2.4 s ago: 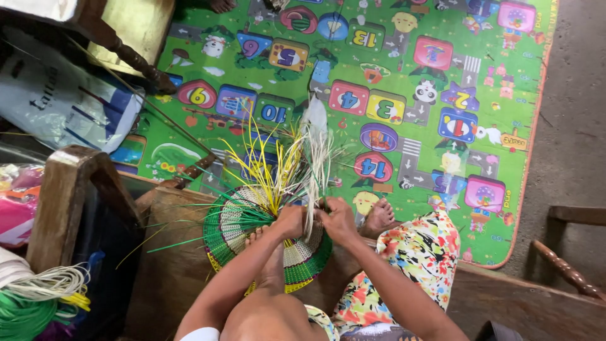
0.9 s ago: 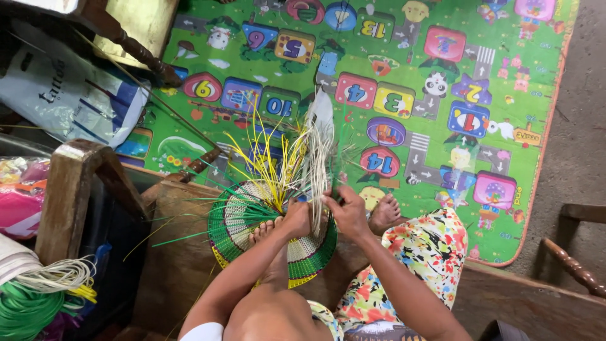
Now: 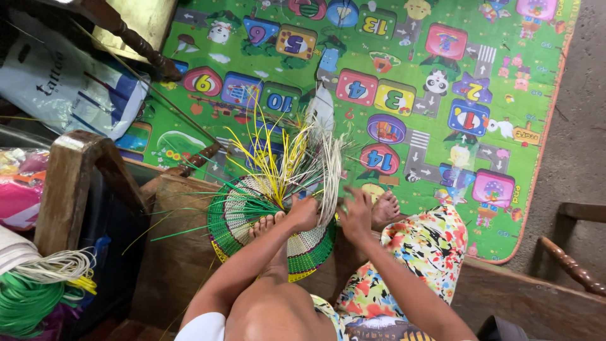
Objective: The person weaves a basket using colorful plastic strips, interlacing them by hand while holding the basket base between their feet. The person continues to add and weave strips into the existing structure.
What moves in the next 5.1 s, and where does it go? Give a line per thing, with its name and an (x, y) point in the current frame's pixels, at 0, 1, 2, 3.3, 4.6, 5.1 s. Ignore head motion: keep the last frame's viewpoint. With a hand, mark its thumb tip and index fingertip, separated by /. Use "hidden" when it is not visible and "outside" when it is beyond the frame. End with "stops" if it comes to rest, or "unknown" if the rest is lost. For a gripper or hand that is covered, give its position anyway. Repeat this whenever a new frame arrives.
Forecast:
bunch of white plastic strips: (329, 175) (325, 173) (323, 178) (351, 273) (309, 178) (318, 229)
thin dark green plastic strip: hidden hidden hidden hidden (333, 212) (367, 148)
left hand: (320, 219)/(314, 219) (328, 217)/(319, 221) (331, 216)/(324, 211) (349, 232)/(362, 206) (299, 118)/(297, 127) (335, 215)/(332, 218)
right hand: (334, 205)/(341, 203) (326, 201)/(331, 199) (327, 200)/(329, 196) outside (330, 215)/(332, 211) (394, 101)/(394, 103)

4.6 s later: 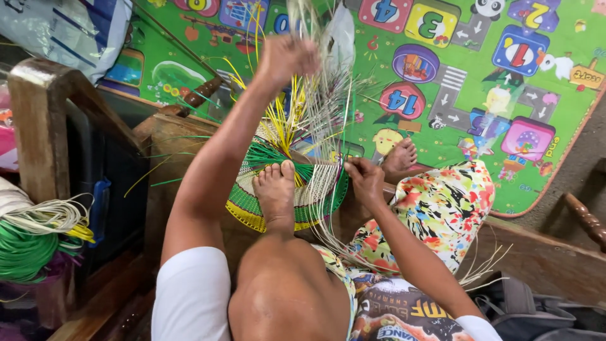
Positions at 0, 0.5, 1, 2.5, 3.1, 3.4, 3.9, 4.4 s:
bunch of white plastic strips: (322, 123) (330, 180) (327, 182) (326, 183) (322, 187) (324, 186) (322, 185) (327, 185)
thin dark green plastic strip: (347, 161) (397, 88) (351, 153) (356, 151) (390, 129) (357, 146) (385, 121) hidden
left hand: (314, 44)/(311, 58) (349, 165)/(346, 168) (336, 152)/(333, 157) (346, 163)/(343, 160) (355, 159)/(342, 153) (345, 157)/(340, 152) (352, 158)/(339, 151) (347, 149)/(346, 144)
right hand: (343, 164)/(346, 159) (443, 22)/(443, 24) (341, 164)/(342, 159) (349, 161)/(352, 165) (430, 134)/(418, 145) (360, 152)/(364, 153) (418, 119)/(405, 140) (357, 148)/(353, 152)

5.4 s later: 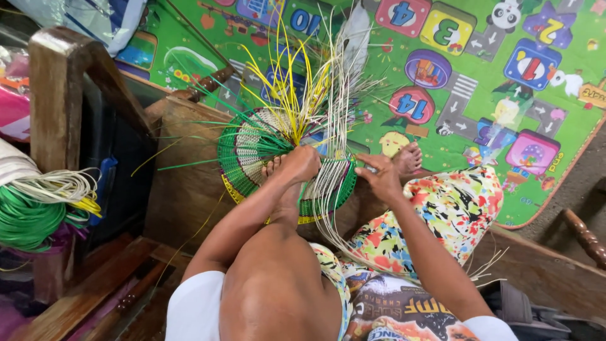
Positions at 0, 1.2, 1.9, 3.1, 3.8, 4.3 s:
bunch of white plastic strips: (329, 175) (328, 167) (334, 159) (399, 108) (350, 121) (349, 128)
left hand: (323, 169)/(318, 172) (243, 162)/(241, 162) (344, 158)/(330, 152) (327, 167)/(330, 165) (330, 161)/(328, 161) (333, 154)/(325, 158)
right hand: (354, 170)/(354, 161) (352, 169)/(349, 159) (348, 171)/(363, 143) (442, 38)/(448, 45) (340, 160)/(347, 161) (342, 170)/(346, 168)

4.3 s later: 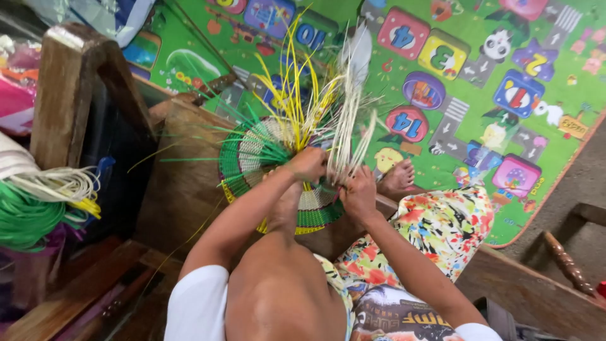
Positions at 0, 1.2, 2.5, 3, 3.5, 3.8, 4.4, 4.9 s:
bunch of white plastic strips: (347, 142) (346, 133) (347, 129) (348, 133) (344, 130) (345, 134) (340, 131) (346, 134)
left hand: (331, 167)/(322, 170) (337, 168)/(321, 175) (334, 173)/(327, 175) (334, 173)/(328, 179) (343, 171)/(331, 177) (331, 172)/(325, 172) (332, 171)/(325, 176) (338, 175)/(331, 173)
right hand: (338, 183)/(343, 181) (332, 181)/(333, 180) (343, 165)/(352, 162) (343, 182)/(349, 178) (347, 152)/(353, 148) (356, 143)/(361, 142) (341, 175)/(347, 173) (349, 155)/(354, 160)

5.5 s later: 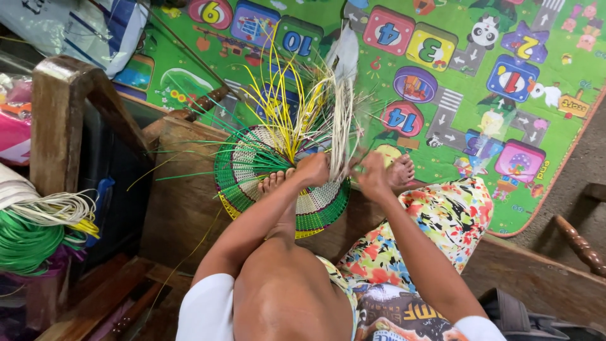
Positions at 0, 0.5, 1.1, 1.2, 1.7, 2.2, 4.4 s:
bunch of white plastic strips: (341, 133) (341, 131) (339, 131) (339, 133) (335, 132) (338, 133) (336, 180)
left hand: (333, 172)/(328, 174) (332, 171)/(327, 173) (331, 169)/(324, 170) (331, 169)/(325, 171) (334, 172)/(322, 174) (330, 173)/(326, 175) (314, 159)/(304, 152)

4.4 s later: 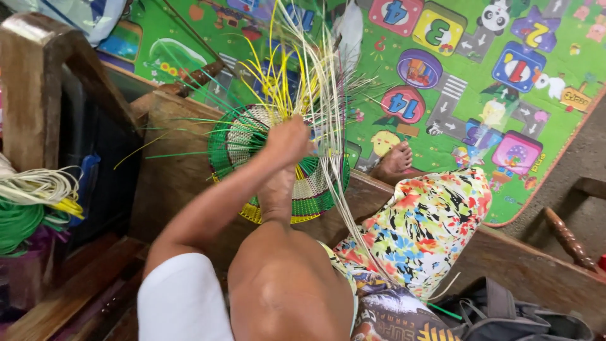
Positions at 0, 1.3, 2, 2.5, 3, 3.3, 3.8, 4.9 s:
bunch of white plastic strips: (333, 170) (329, 162) (332, 136) (340, 183) (331, 177) (330, 176) (331, 180) (325, 185)
thin dark green plastic strip: hidden hidden (345, 156) (372, 119) (365, 139) (344, 160) (351, 159) hidden
left hand: (312, 147)/(302, 140) (313, 154)/(310, 153) (329, 76)/(329, 89) (361, 156)/(351, 161) (343, 142)/(340, 147) (339, 145)/(335, 143) (346, 150)/(341, 151) (338, 160)/(337, 157)

